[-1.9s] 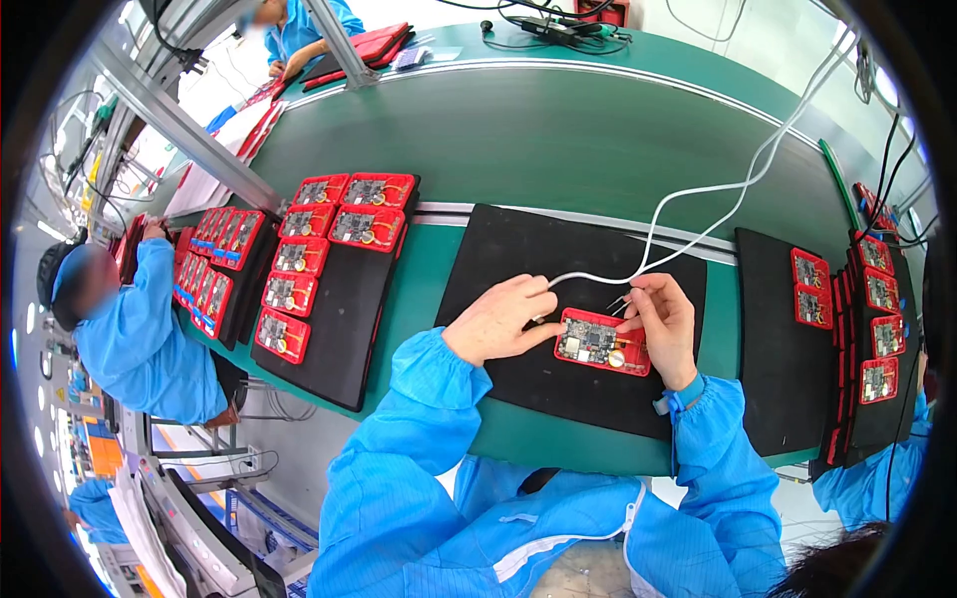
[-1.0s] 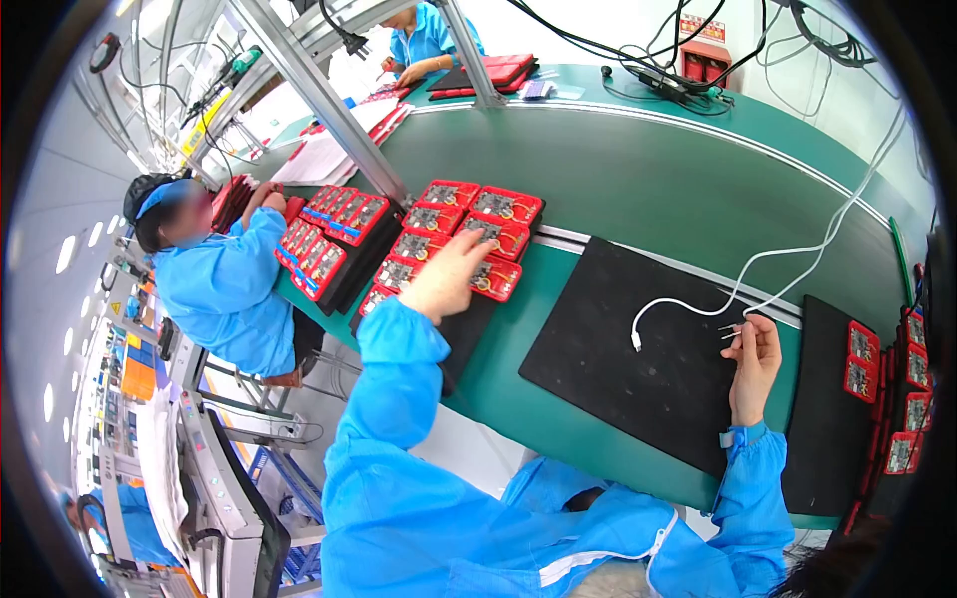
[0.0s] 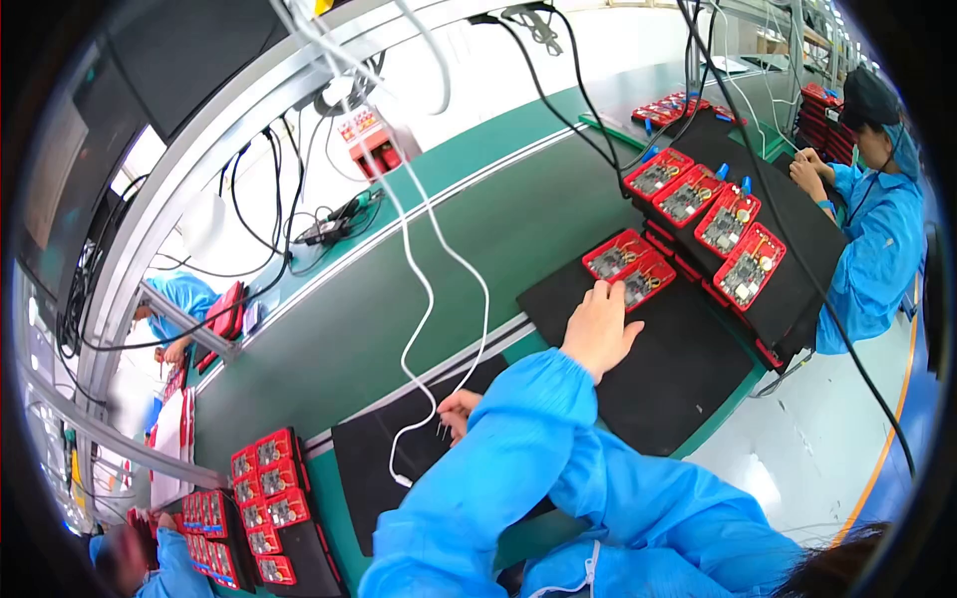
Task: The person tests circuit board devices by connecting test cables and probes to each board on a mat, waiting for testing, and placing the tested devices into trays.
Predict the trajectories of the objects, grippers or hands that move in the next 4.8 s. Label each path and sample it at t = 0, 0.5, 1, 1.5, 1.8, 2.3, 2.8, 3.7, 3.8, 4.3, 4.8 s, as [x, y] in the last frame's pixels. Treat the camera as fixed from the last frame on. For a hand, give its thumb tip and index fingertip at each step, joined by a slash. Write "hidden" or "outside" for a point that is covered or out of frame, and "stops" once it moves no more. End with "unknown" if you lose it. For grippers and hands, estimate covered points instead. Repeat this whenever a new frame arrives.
circuit board in red case: [643, 281] [644, 278] [622, 308] [469, 496] [436, 477] stops
white test cable with probe pins: [484, 299] [482, 286] [476, 278] [473, 277] [451, 321] [435, 354] [435, 363] stops
left hand: [636, 327]/[618, 285] [638, 308]/[620, 274] [611, 352]/[582, 309] [451, 521]/[440, 495] [424, 479]/[413, 446] [419, 467]/[410, 456] [422, 469]/[416, 466] stops
right hand: [440, 416]/[437, 411] [442, 405]/[437, 400] [447, 399]/[444, 395] [456, 379]/[452, 375] [442, 426]/[436, 422] [428, 457]/[422, 451] [437, 459]/[433, 456] stops

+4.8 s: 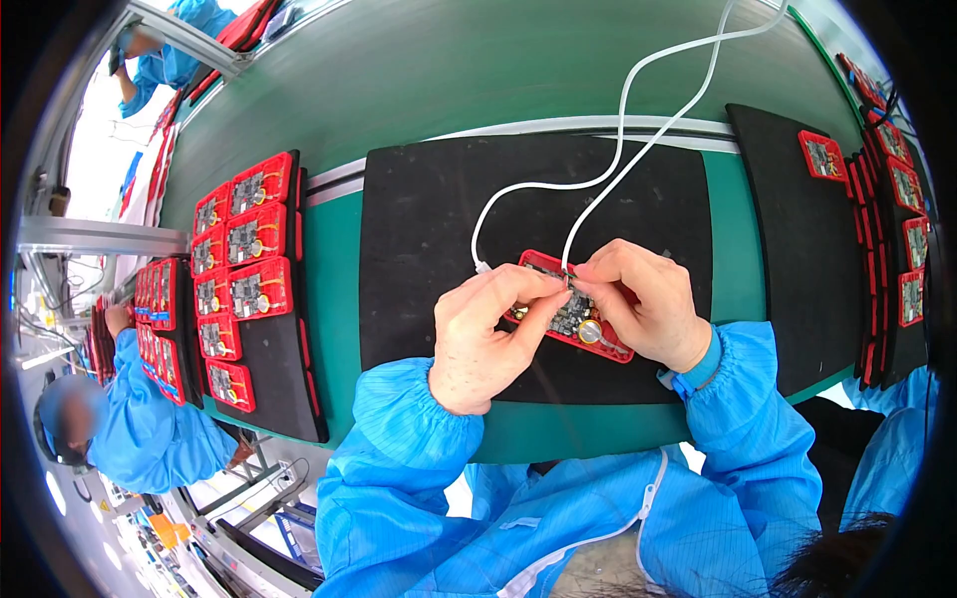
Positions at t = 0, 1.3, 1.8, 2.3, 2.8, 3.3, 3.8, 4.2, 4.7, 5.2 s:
white cable with USB plug: [621, 130] [621, 130] [621, 130] [621, 130] [621, 130] [625, 112] [600, 119] [621, 131] [615, 136] [634, 135]
white test cable with probe pins: [662, 132] [659, 130] [665, 136] [670, 145] [676, 139] [688, 120] [683, 126] [681, 131] stops
left hand: [557, 295]/[553, 287] [556, 302]/[558, 294] [564, 301]/[559, 276] [566, 299]/[560, 271] [554, 304]/[565, 260] [485, 269]/[489, 257] [480, 283]/[485, 268] [489, 276]/[494, 261] [474, 297]/[502, 264] [525, 299]/[513, 240]
right hand: [584, 285]/[586, 277] [585, 292]/[582, 283] [589, 297]/[579, 284] [591, 308]/[568, 295] [580, 316]/[569, 294] [580, 304]/[570, 292] stops

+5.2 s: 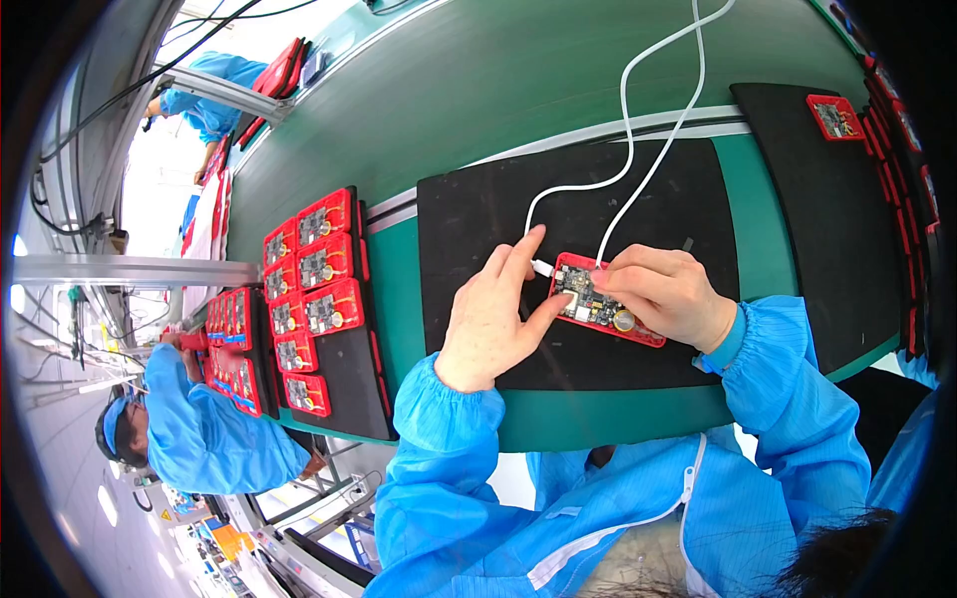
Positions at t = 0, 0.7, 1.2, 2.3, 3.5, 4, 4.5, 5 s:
white cable with USB plug: [630, 138] [617, 136] [617, 64] [608, 69] [638, 101] [629, 149] stops
white test cable with probe pins: [676, 130] [680, 123] [703, 90] [705, 94] [703, 86] [673, 95] [683, 144] [661, 145]
left hand: [562, 295]/[545, 245] [551, 287]/[543, 265] [455, 237]/[446, 225] [544, 297]/[550, 280] [534, 279]/[539, 265] [581, 283]/[571, 266] [573, 298]/[572, 267] [575, 294]/[570, 282]
right hand: [607, 292]/[599, 282] [607, 289]/[599, 281] [608, 295]/[605, 290] [615, 260]/[617, 258] [621, 232]/[618, 228] [595, 276]/[592, 263] [592, 295]/[596, 284] [592, 291]/[599, 283]

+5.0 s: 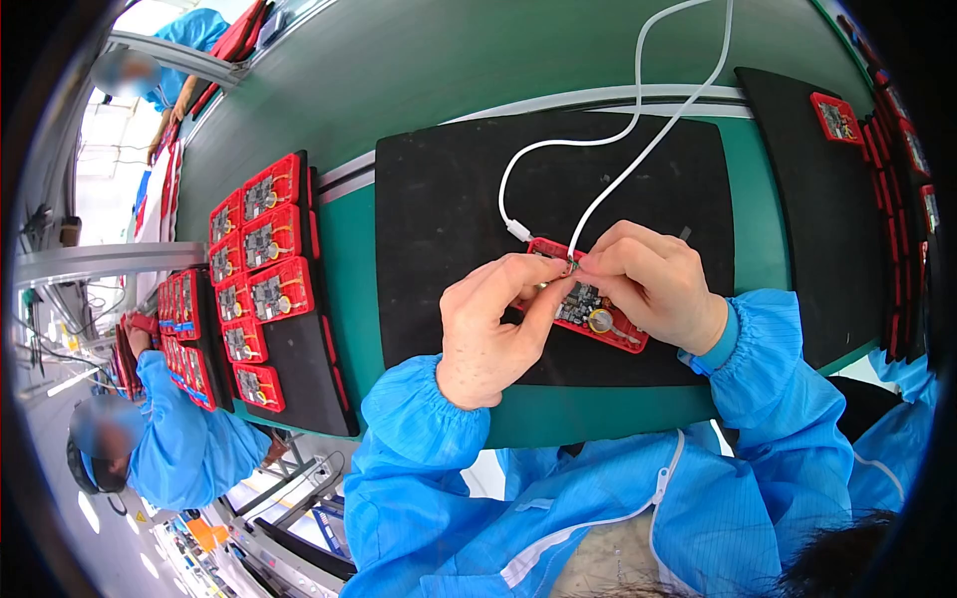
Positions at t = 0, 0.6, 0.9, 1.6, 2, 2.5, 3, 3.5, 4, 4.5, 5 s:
left hand: [561, 280]/[558, 266] [558, 281]/[555, 267] [558, 282]/[558, 269] [556, 290]/[549, 277] [558, 288]/[551, 281] [560, 289]/[552, 281] [560, 288]/[551, 285] [554, 289]/[553, 277] stops

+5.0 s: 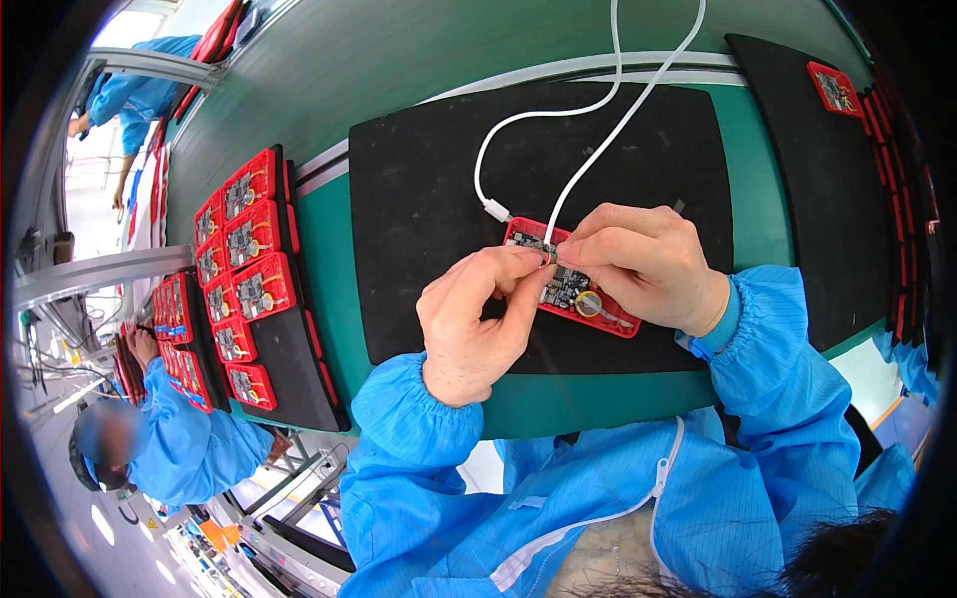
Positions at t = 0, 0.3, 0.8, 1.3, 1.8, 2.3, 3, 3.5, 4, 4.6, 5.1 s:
circuit board in red case: [570, 278] [570, 279] [568, 283] [568, 283] [569, 288] [558, 282] [554, 287] [557, 290] [570, 309] [569, 320] [564, 331]
white cable with USB plug: [616, 87] [616, 87] [616, 87] [616, 87] [616, 87] [618, 76] [580, 29] [589, 21] outside outside outside
white test cable with probe pins: [646, 93] [647, 92] [661, 87] [667, 89] [665, 91] [654, 83] [693, 43] [704, 36] [735, 23] [752, 31] [763, 33]
left hand: [536, 269]/[533, 256] [541, 267]/[542, 256] [547, 274]/[539, 249] [547, 271]/[536, 232] [542, 274]/[529, 223] [483, 207]/[493, 190] [464, 229]/[475, 221] [472, 229]/[480, 225] [510, 266]/[485, 244] [512, 264]/[480, 239] [514, 263]/[482, 237]
right hand: [570, 262]/[570, 256] [576, 267]/[573, 261] [579, 266]/[559, 262] [580, 277]/[540, 264] [575, 278]/[553, 263] [571, 271]/[546, 264] [569, 272]/[546, 262] [571, 273]/[549, 260] [569, 274]/[556, 268] [578, 282]/[562, 276] [576, 294]/[561, 285]

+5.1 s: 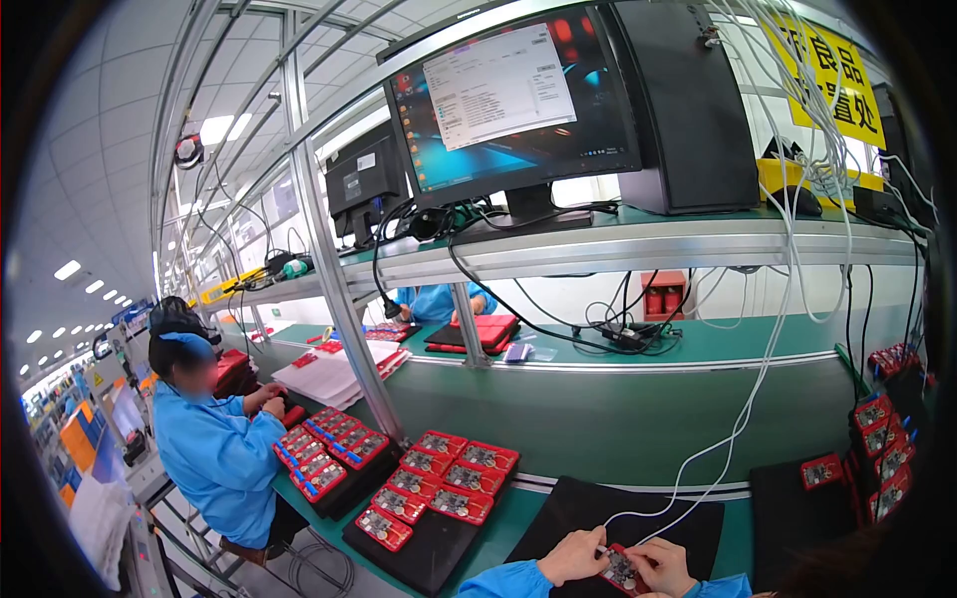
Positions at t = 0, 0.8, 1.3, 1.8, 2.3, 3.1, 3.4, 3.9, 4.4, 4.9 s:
left hand: [607, 557]/[599, 543] [606, 556]/[599, 544] [598, 547]/[595, 517] [505, 522]/[596, 497] [557, 519]/[623, 513] [658, 509]/[699, 499] [573, 514]/[605, 496] [419, 573]/[441, 582] [456, 566]/[479, 574] [457, 572]/[482, 582]

